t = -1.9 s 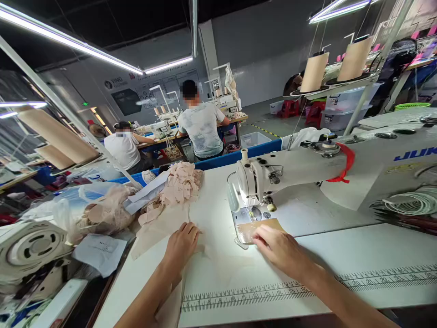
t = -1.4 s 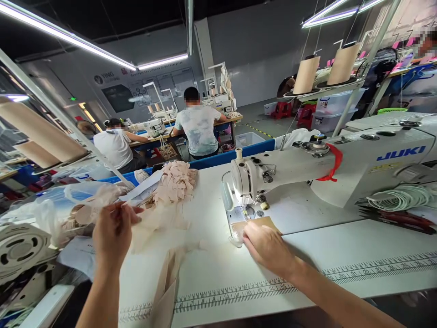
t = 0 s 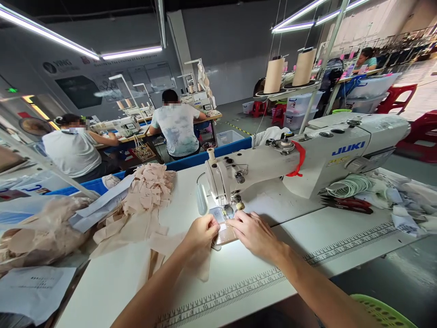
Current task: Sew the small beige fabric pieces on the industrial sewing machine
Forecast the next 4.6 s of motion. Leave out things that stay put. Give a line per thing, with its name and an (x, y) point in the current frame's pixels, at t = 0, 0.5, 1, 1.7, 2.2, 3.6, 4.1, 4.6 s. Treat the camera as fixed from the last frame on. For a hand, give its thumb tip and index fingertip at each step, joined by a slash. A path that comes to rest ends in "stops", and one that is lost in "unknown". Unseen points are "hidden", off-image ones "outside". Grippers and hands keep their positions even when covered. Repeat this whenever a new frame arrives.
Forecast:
sheer beige fabric piece: (154, 266) (154, 266) (154, 266) (154, 266) (154, 266) outside hidden hidden
sheer beige fabric piece: (171, 244) (171, 243) (173, 248) (176, 241) (176, 240) outside hidden hidden
left hand: (218, 227)/(214, 230) (214, 226)/(215, 230) (221, 243)/(229, 233) (223, 230)/(228, 225) (222, 229)/(227, 224) outside unknown
right hand: (238, 226)/(233, 231) (235, 232)/(230, 234) (237, 228)/(231, 229) (244, 219)/(237, 222) (239, 204)/(241, 215) outside outside (270, 201)/(269, 204)

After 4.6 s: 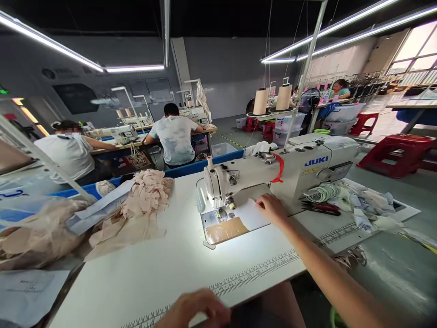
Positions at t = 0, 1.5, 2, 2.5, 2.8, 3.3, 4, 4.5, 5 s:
sheer beige fabric piece: (126, 237) (126, 237) (126, 237) (114, 269) (171, 256) (194, 255) stops
small pale fabric strip: (253, 202) hidden hidden hidden (227, 221) stops

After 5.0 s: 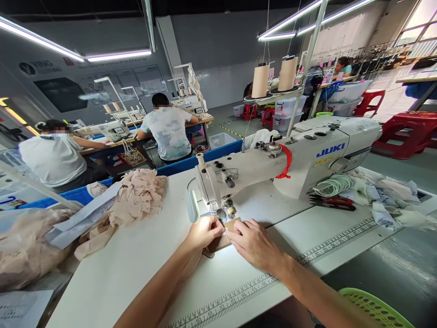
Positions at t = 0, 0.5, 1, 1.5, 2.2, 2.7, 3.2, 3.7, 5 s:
sheer beige fabric piece: (191, 264) (179, 263) (174, 257) (172, 254) (173, 250) (170, 250) (167, 293) (154, 302) (155, 290)
small pale fabric strip: (225, 230) hidden hidden hidden hidden hidden (207, 246) (204, 257) (212, 251)
left hand: (222, 228)/(220, 232) (221, 250)/(230, 240) (216, 238)/(220, 229) (217, 237)/(218, 236) (215, 234)/(218, 234) (209, 227)/(212, 226) (196, 242)/(190, 251) (163, 258)/(163, 265) (109, 244)/(116, 233)
right hand: (236, 238)/(231, 239) (236, 240)/(233, 244) (239, 226)/(235, 231) (240, 226)/(234, 230) (231, 210)/(232, 218) (232, 212)/(234, 222) (209, 244)/(215, 238) (210, 245)/(213, 254) (219, 235)/(217, 239)

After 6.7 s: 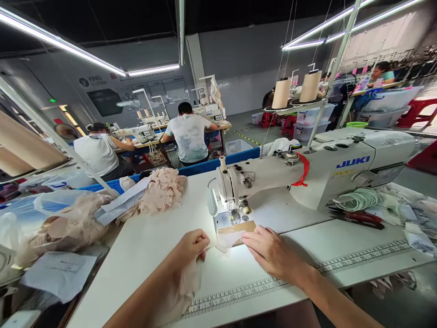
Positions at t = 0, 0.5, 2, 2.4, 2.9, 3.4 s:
sheer beige fabric piece: (191, 272) (211, 261) (194, 255) (193, 250) (192, 242) (191, 242)
small pale fabric strip: (231, 239) (234, 227) hidden hidden hidden hidden
left hand: (211, 243)/(207, 247) (230, 227)/(226, 231) (231, 238)/(237, 237) (228, 239)/(234, 230) (229, 232)/(234, 227) (229, 231)/(233, 228)
right hand: (254, 246)/(246, 250) (239, 243)/(235, 245) (243, 236)/(236, 234) (252, 228)/(242, 228) (254, 225)/(245, 227) (244, 209)/(247, 218)

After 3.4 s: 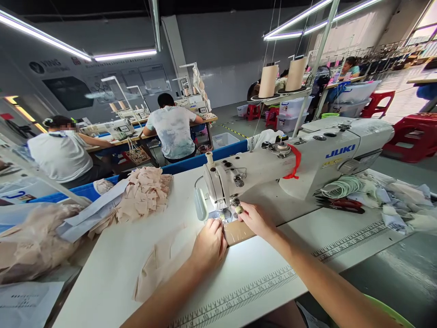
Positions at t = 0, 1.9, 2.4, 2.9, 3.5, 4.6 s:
sheer beige fabric piece: (152, 272) outside hidden hidden hidden hidden
sheer beige fabric piece: (180, 251) outside hidden hidden hidden hidden
left hand: (221, 234)/(226, 229) outside unknown
right hand: (236, 208)/(240, 218) outside outside outside outside outside

